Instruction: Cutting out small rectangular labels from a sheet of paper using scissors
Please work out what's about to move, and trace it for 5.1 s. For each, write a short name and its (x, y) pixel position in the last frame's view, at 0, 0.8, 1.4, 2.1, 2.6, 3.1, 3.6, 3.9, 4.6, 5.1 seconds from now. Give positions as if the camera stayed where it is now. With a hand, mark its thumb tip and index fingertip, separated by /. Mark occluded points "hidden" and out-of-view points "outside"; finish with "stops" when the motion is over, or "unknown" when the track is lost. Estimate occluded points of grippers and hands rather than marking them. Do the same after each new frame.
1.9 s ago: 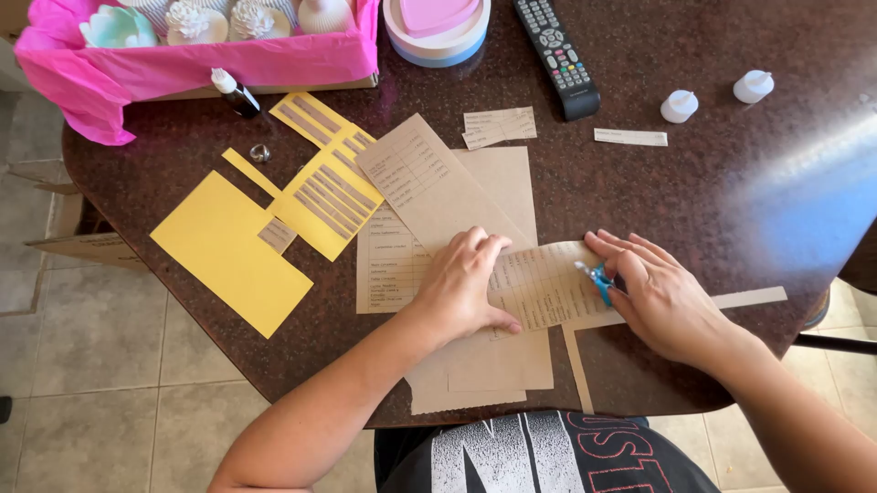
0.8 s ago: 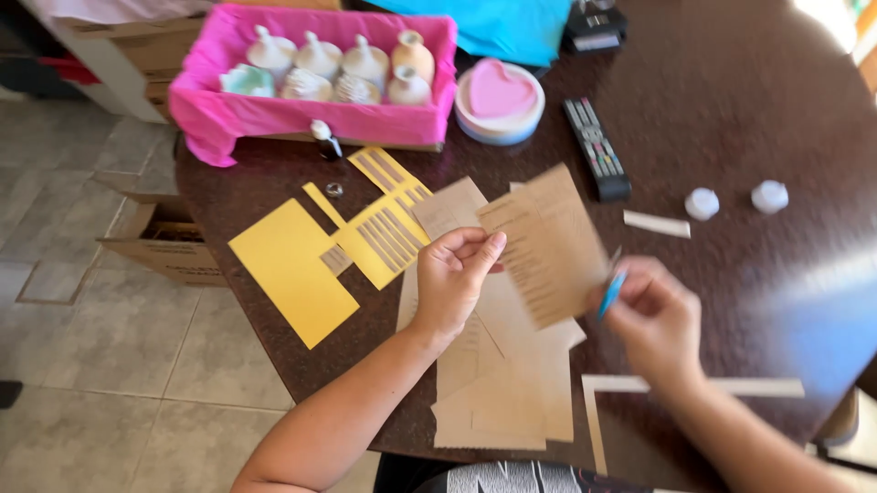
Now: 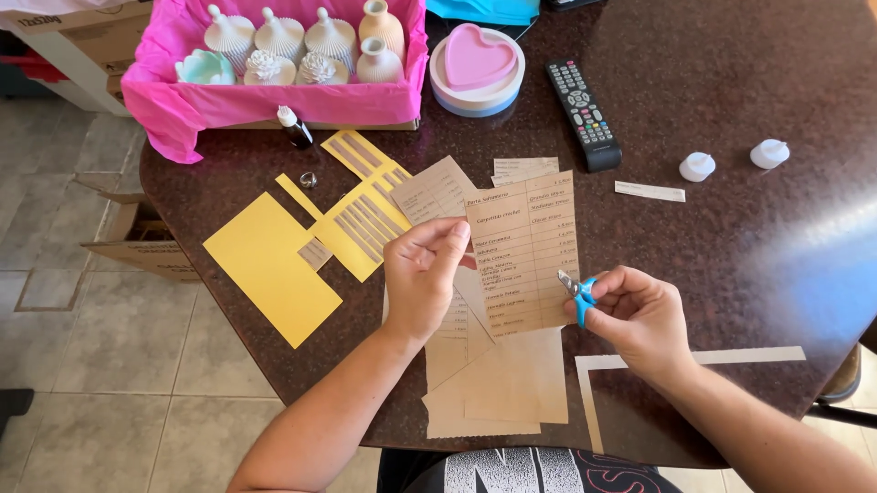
small blue-handled scissors: (580, 294) (582, 292) (583, 292) (581, 291) (581, 290) (585, 288) (592, 283) stops
brown printed label sheet: (525, 253) (526, 253) (527, 252) (525, 252) (525, 254) (530, 250) (532, 244) (534, 241) stops
left hand: (464, 231)/(476, 227) (463, 229)/(474, 227) (463, 231)/(476, 230) (465, 232)/(476, 229) (464, 231)/(477, 229) (472, 238)/(486, 231) (476, 243)/(491, 239) (484, 247)/(500, 242) stops
right hand: (574, 313)/(591, 302) (578, 312)/(595, 301) (579, 312)/(597, 300) (579, 311)/(595, 300) (578, 311)/(595, 299) (583, 309)/(601, 299) (583, 303)/(602, 294) stops

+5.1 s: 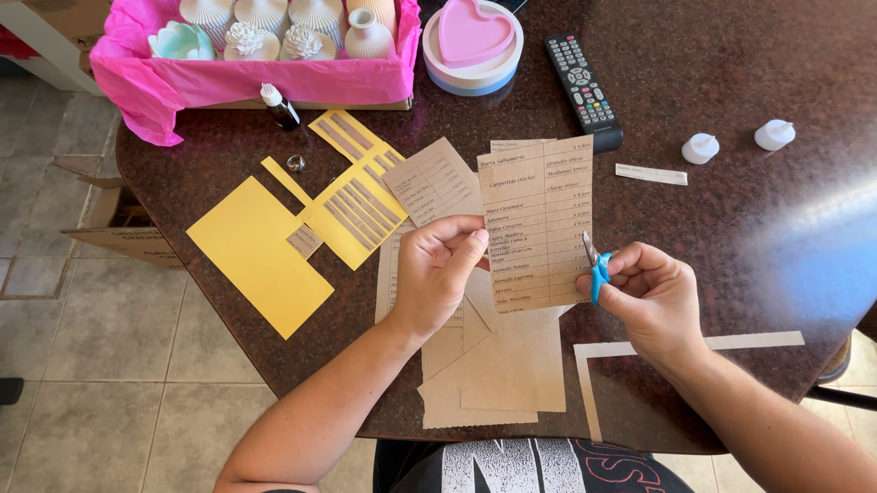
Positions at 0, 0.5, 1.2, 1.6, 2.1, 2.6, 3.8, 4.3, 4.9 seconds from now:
small blue-handled scissors: (598, 268) (586, 282) (635, 253) (652, 248) (646, 244) (605, 306) (555, 297) stops
brown printed label sheet: (537, 225) (546, 227) (555, 230) (561, 267) (547, 222) (497, 185) (518, 205) stops
left hand: (482, 238)/(499, 232) (504, 243)/(468, 211) (520, 260)/(519, 212) (530, 276)/(529, 217) (527, 260)/(518, 219) (492, 216)/(480, 208) (510, 231)/(500, 232) stops
right hand: (584, 286)/(606, 277) (577, 299)/(597, 287) (610, 269)/(637, 262) (626, 250)/(666, 258) (619, 254)/(650, 249) (576, 323)/(587, 315) (549, 323)/(550, 335) stops

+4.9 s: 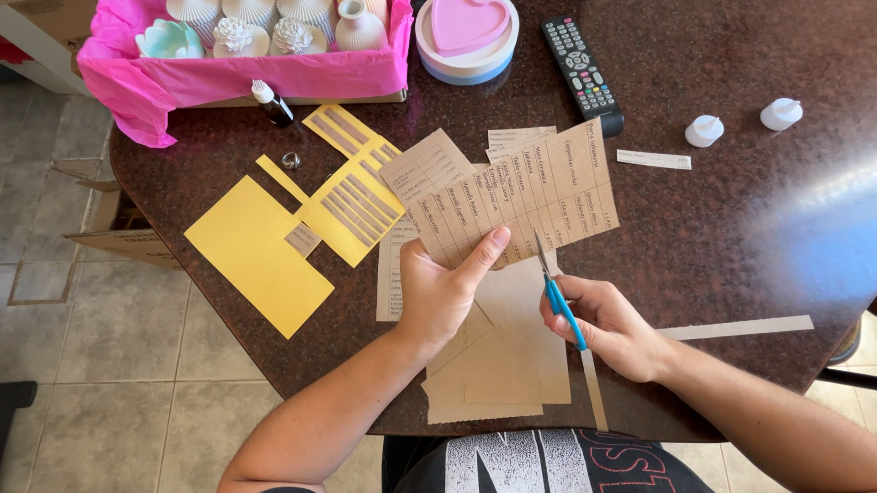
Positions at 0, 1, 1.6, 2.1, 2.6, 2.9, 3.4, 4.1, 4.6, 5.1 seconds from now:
small blue-handled scissors: (554, 289) (552, 286) (556, 287) (554, 287) (559, 286) (566, 284) (567, 306) (549, 327) (548, 326) (569, 352)
brown printed label sheet: (517, 197) (514, 197) (522, 211) (518, 211) (528, 222) (537, 231) (534, 258) (499, 315) (502, 316) (499, 325)
left hand: (508, 231)/(498, 224) (505, 224)/(495, 219) (519, 232)/(510, 228) (521, 239)/(512, 226) (529, 249)/(522, 239) (536, 258)/(529, 246) (462, 237)/(472, 175) (493, 294)/(517, 262) stops
right hand: (547, 318)/(547, 326) (545, 317)/(556, 335) (544, 313)/(553, 331) (542, 312)/(548, 332) (543, 305)/(550, 325) (549, 303)/(550, 320) (560, 338)/(569, 348) (552, 356)/(573, 362) (551, 355)/(571, 360) (549, 355)/(566, 357)

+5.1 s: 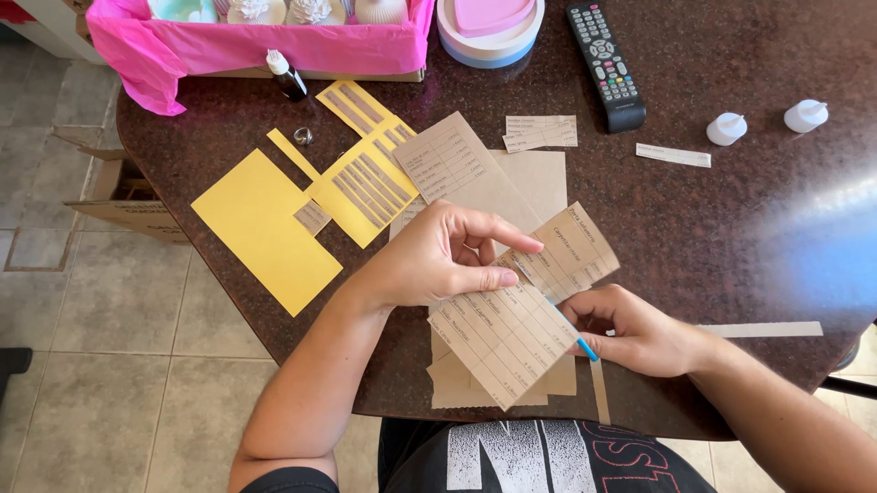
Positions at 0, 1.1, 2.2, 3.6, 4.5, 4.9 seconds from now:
small blue-handled scissors: (581, 344) (563, 309) (718, 134) (662, 211) (675, 208) (678, 209)
brown printed label sheet: (515, 312) (500, 333) (550, 272) (577, 237) (581, 230) (585, 229)
rectangular printed brown paper piece: hidden (576, 245) (669, 167) stops
left hand: (511, 285)/(531, 248) (513, 287)/(530, 247) (547, 242)/(539, 195) (526, 224)/(530, 219) (528, 238)/(531, 220) (535, 251)/(535, 223)
right hand: (561, 345)/(576, 348) (568, 342)/(593, 347) (720, 164)/(746, 162) (626, 231)/(651, 226) (630, 226)/(657, 222) (639, 229)/(672, 228)

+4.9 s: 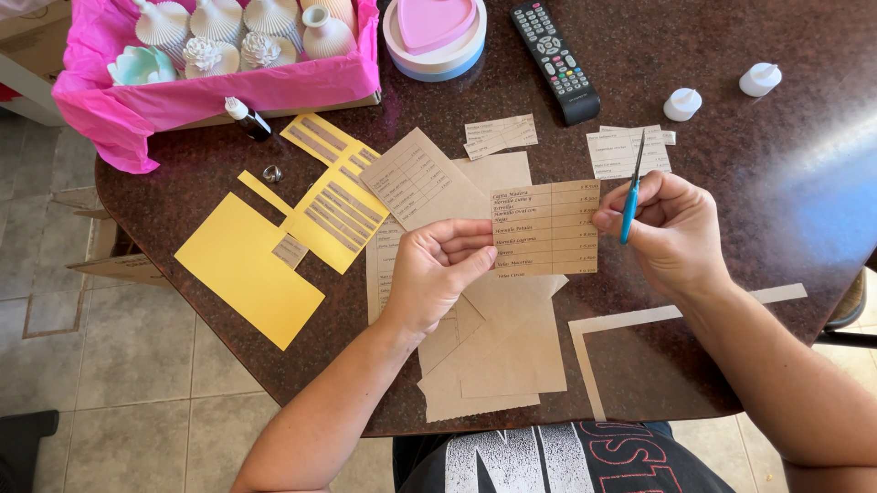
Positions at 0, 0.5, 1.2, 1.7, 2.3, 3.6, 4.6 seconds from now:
small blue-handled scissors: (633, 196) (632, 195) (631, 196) (608, 217) (552, 253) (527, 281) (529, 279)
brown printed label sheet: (545, 229) (544, 229) (544, 230) (527, 219) (448, 199) (459, 215) (460, 217)
left hand: (499, 257)/(496, 229) (499, 256)/(496, 230) (498, 255)/(495, 229) (500, 261)/(486, 225) (484, 223)/(477, 223) (484, 235)/(480, 218) (487, 236)/(482, 219)
right hand: (599, 221)/(630, 215) (598, 222)/(630, 216) (599, 222)/(631, 217) (580, 235)/(607, 216) (546, 278)/(539, 283) (522, 308)/(534, 315) (519, 302)/(542, 318)

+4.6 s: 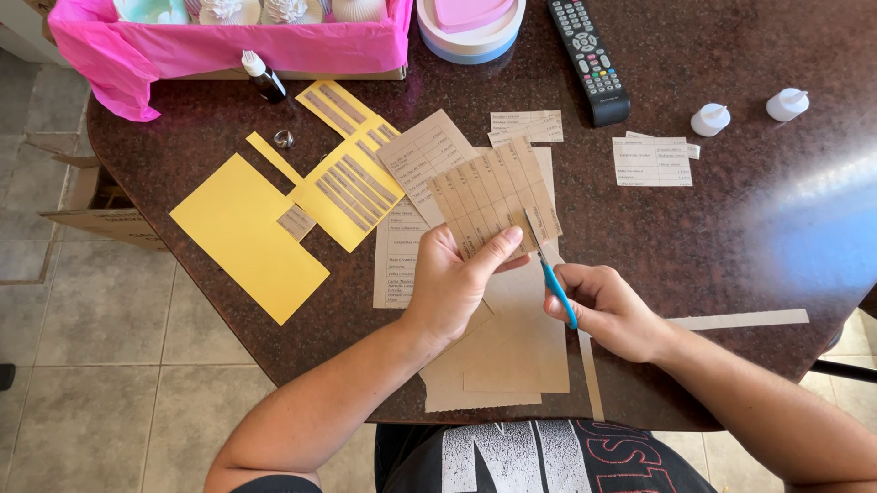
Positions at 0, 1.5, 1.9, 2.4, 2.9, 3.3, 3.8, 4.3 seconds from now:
small blue-handled scissors: (551, 275) (551, 290) (555, 290) (557, 288) (556, 293) (548, 282) (550, 280) (646, 253)
brown printed label sheet: (495, 204) (497, 237) (504, 245) (510, 252) (508, 266) (512, 267) (506, 275) (506, 252)
left hand: (523, 226)/(516, 208) (519, 218)/(514, 213) (527, 227)/(523, 216) (532, 236)/(531, 222) (514, 229)/(513, 237) (517, 228)/(515, 237) (525, 229)/(522, 235) (527, 234)/(525, 232)
right hand: (539, 298)/(559, 317) (538, 311)/(558, 324) (541, 308)/(556, 321) (546, 305)/(556, 316) (546, 315)/(557, 326) (543, 312)/(558, 323) (541, 308)/(568, 323) (625, 276)/(627, 269)

